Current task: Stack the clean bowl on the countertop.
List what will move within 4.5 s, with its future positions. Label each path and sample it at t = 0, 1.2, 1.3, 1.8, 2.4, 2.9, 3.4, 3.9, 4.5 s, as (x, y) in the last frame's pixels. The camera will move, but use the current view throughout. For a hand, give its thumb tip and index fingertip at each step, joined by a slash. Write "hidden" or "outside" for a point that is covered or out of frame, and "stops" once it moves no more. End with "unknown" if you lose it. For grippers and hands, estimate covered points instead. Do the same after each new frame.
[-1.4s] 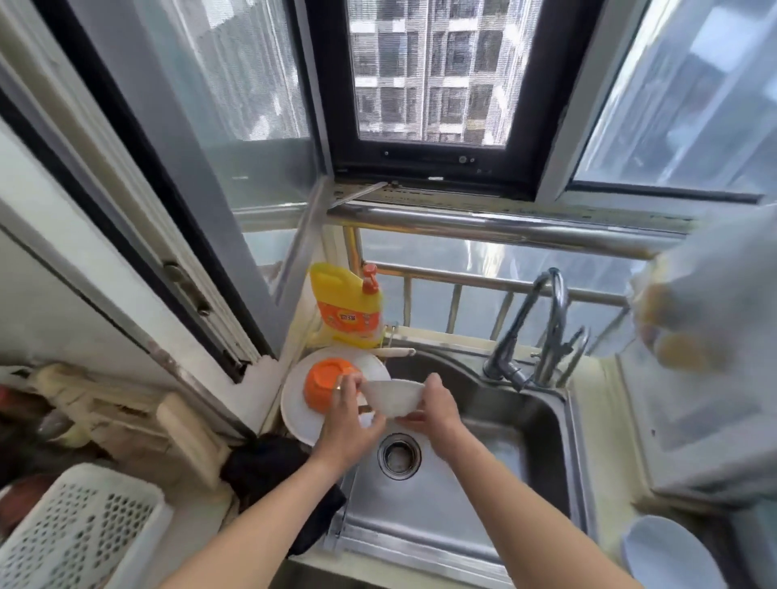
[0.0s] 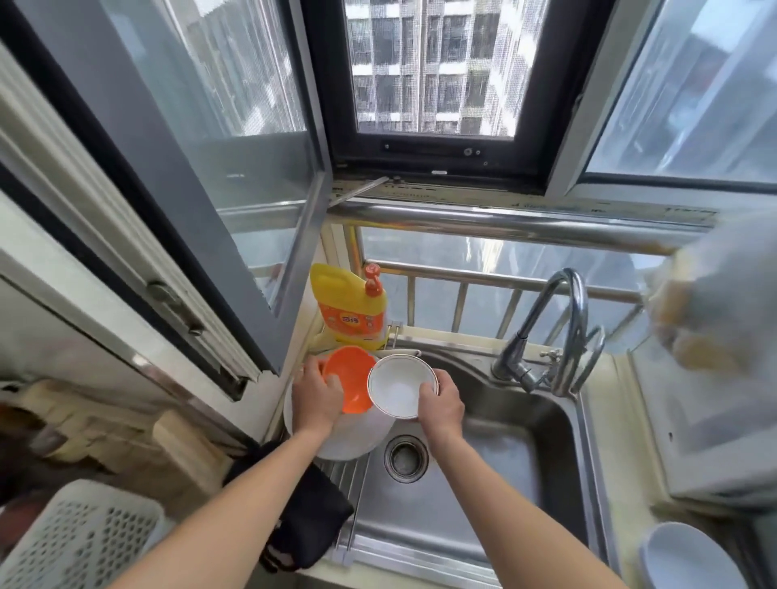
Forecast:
small white bowl with dark rim: (402, 386) outside outside (707, 579) (688, 575) (696, 563) stops
orange plastic bowl: (351, 378) (646, 519) (658, 525) (679, 562) hidden hidden hidden hidden hidden
stack of white plates: (344, 430) (344, 430) (344, 430) (344, 430) (344, 430) (344, 430) (344, 401) (367, 413) (404, 439)
left hand: (330, 375)/(328, 363) (591, 496)/(595, 493) (601, 501)/(608, 499) (679, 536)/(678, 546) (638, 542)/(652, 532) (449, 457)/(461, 450) (314, 412)/(312, 393) (333, 391)/(306, 402) (379, 412)/(335, 428)
right hand: (428, 388)/(419, 378) outside outside (761, 581)/outside outside (513, 464)/(503, 457) (365, 386)/(394, 398) (385, 396)/(406, 411) (428, 417)/(432, 426)

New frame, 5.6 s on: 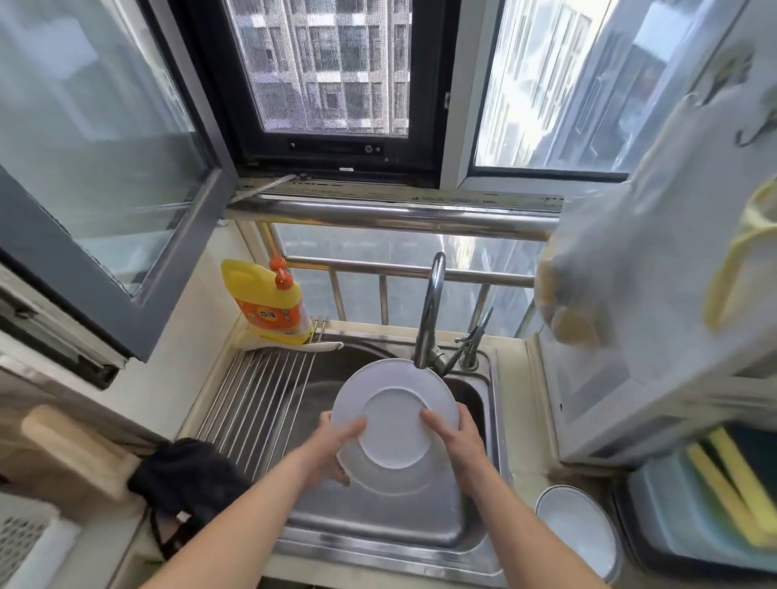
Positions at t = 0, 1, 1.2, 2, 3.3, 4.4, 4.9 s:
small white bowl with dark rim: (577, 530) (577, 530) (577, 530) (577, 530) (577, 530) outside outside
stack of white plates: (395, 425) (385, 457) (386, 456) outside outside stops
left hand: (369, 411)/(353, 423) (331, 470)/(347, 432) (331, 459)/(352, 422) outside/(494, 543) (547, 582)/(533, 545) outside/(595, 576) outside
right hand: (421, 414)/(436, 406) (432, 450)/(433, 432) (439, 454)/(439, 434) outside outside outside outside

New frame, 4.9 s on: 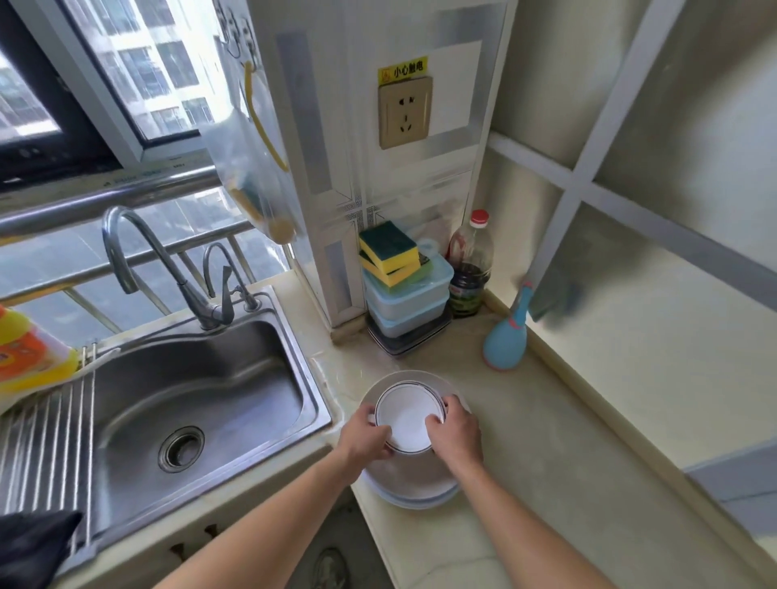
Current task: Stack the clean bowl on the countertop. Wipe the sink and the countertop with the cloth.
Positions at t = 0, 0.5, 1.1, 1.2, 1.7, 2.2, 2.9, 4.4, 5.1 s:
small white bowl with dark rim: (409, 417) (409, 416) (429, 408) stops
white dish brush: (61, 378) (61, 378) (61, 378) (61, 378) (61, 378) (45, 380) (38, 438) (27, 451) (22, 447)
yellow dish soap jug: (24, 352) (24, 352) (24, 352) (24, 352) (24, 352) (24, 352) (24, 352) (27, 344) (127, 367)
left hand: (383, 436)/(386, 415) (377, 428)/(377, 411) (263, 421)/(274, 401) (218, 433)/(231, 413) (54, 450)/(64, 433) (47, 425)/(51, 406) (30, 435)/(33, 431) (24, 452)/(21, 451) (53, 432)/(56, 417)
right hand: (435, 419)/(440, 412) (433, 414)/(440, 400) (326, 376)/(322, 373) (286, 390)/(279, 390) (114, 410)/(110, 415) (88, 364)/(81, 350) (38, 423)/(57, 429) outside/(32, 322) (98, 377)/(122, 348)

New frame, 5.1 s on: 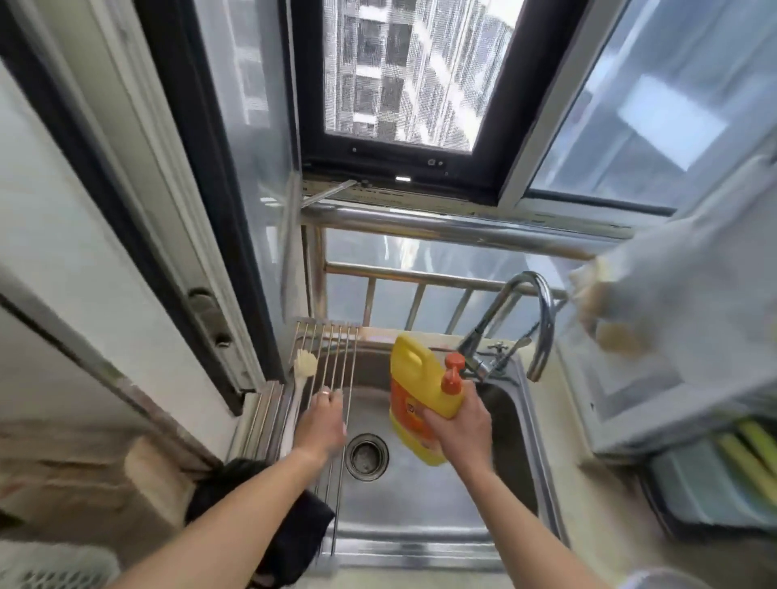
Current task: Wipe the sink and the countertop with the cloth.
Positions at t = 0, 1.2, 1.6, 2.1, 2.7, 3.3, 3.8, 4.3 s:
yellow dish soap jug: (424, 398) (593, 409) (587, 397) stops
black cloth: (273, 525) (273, 525) (273, 525) (273, 525) (272, 533) (371, 575) (444, 556) (475, 557)
left hand: (337, 417)/(340, 401) (580, 457)/(570, 415) (563, 460)/(570, 419) (447, 447)/(454, 427) (263, 490)/(275, 473) (293, 479)/(300, 481) (397, 541)/(399, 540) (413, 537)/(402, 549)
right hand: (419, 408)/(444, 389) (582, 441)/(618, 439) (578, 432)/(600, 449) (498, 466)/(497, 481) (282, 529)/(297, 497) (372, 503)/(368, 511) (437, 564)/(437, 553) (463, 565)/(470, 554)

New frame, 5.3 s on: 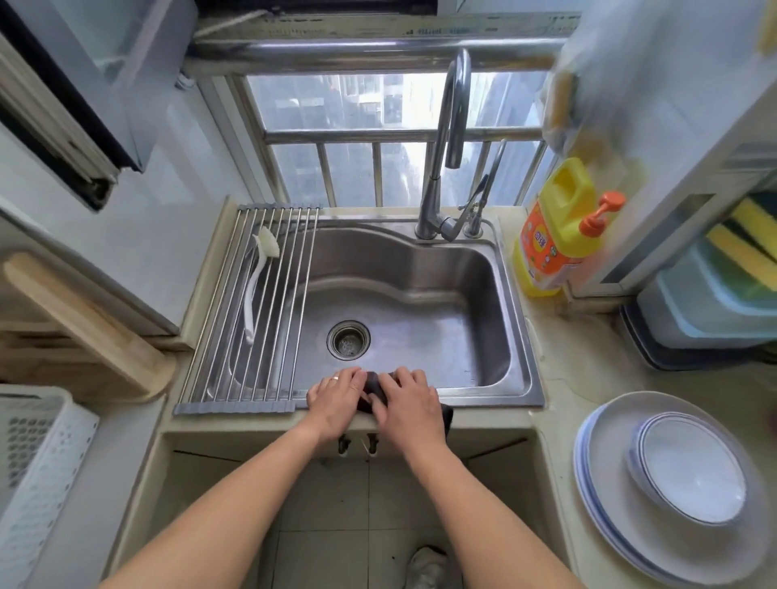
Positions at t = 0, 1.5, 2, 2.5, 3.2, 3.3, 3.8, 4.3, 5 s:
black cloth: (395, 398) (488, 289) (497, 372) (402, 379) (412, 314) (401, 315) (321, 326) (362, 390) (434, 308)
left hand: (365, 369)/(365, 381) (408, 361)/(399, 370) (408, 369)/(403, 376) (311, 353)/(322, 329) (306, 338)/(314, 289) (306, 337)/(313, 288) (304, 335)/(311, 287) (303, 334)/(312, 291) (361, 355)/(354, 374)
right hand: (372, 396)/(380, 388) (488, 307)/(488, 291) (486, 376)/(496, 371) (385, 365)/(400, 370) (399, 318)/(414, 314) (382, 330)/(398, 315) (311, 349)/(308, 332) (365, 394)/(360, 393) (416, 321)/(427, 304)

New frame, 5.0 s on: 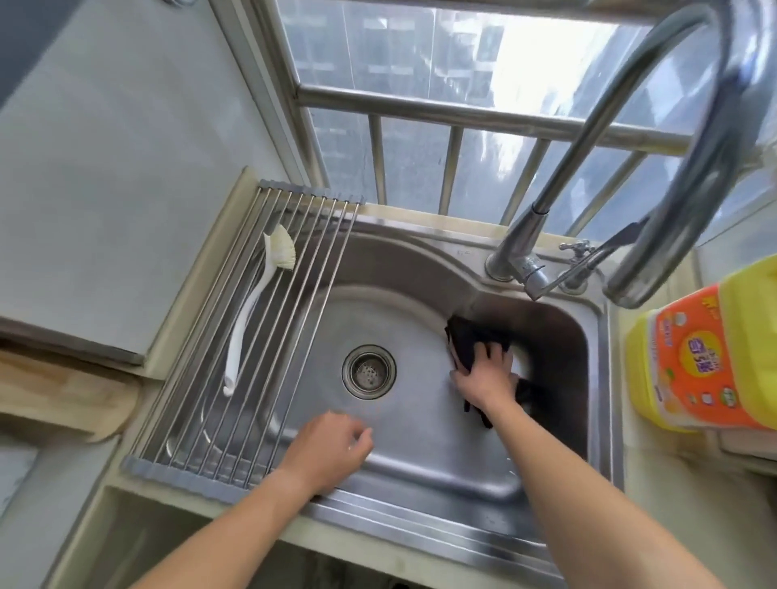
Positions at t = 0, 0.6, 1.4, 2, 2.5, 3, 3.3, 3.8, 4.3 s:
black cloth: (483, 362) (404, 460) (455, 431) (506, 457) (493, 495) (422, 487) (493, 459) (488, 500) (539, 473)
left hand: (370, 433)/(358, 447) (365, 447)/(349, 463) (449, 440)/(438, 374) (504, 450)/(528, 412) (484, 488)/(522, 497) (435, 467)/(468, 497) (492, 443)/(512, 437) (494, 497)/(501, 497) (542, 445)/(543, 434)
right hand: (456, 374)/(475, 351) (402, 468)/(396, 450) (566, 458)/(558, 439) (570, 447)/(559, 435) (566, 448)/(560, 438) (566, 453)/(562, 444) (578, 436)/(574, 393) (581, 435)/(574, 390) (603, 414)/(594, 365)

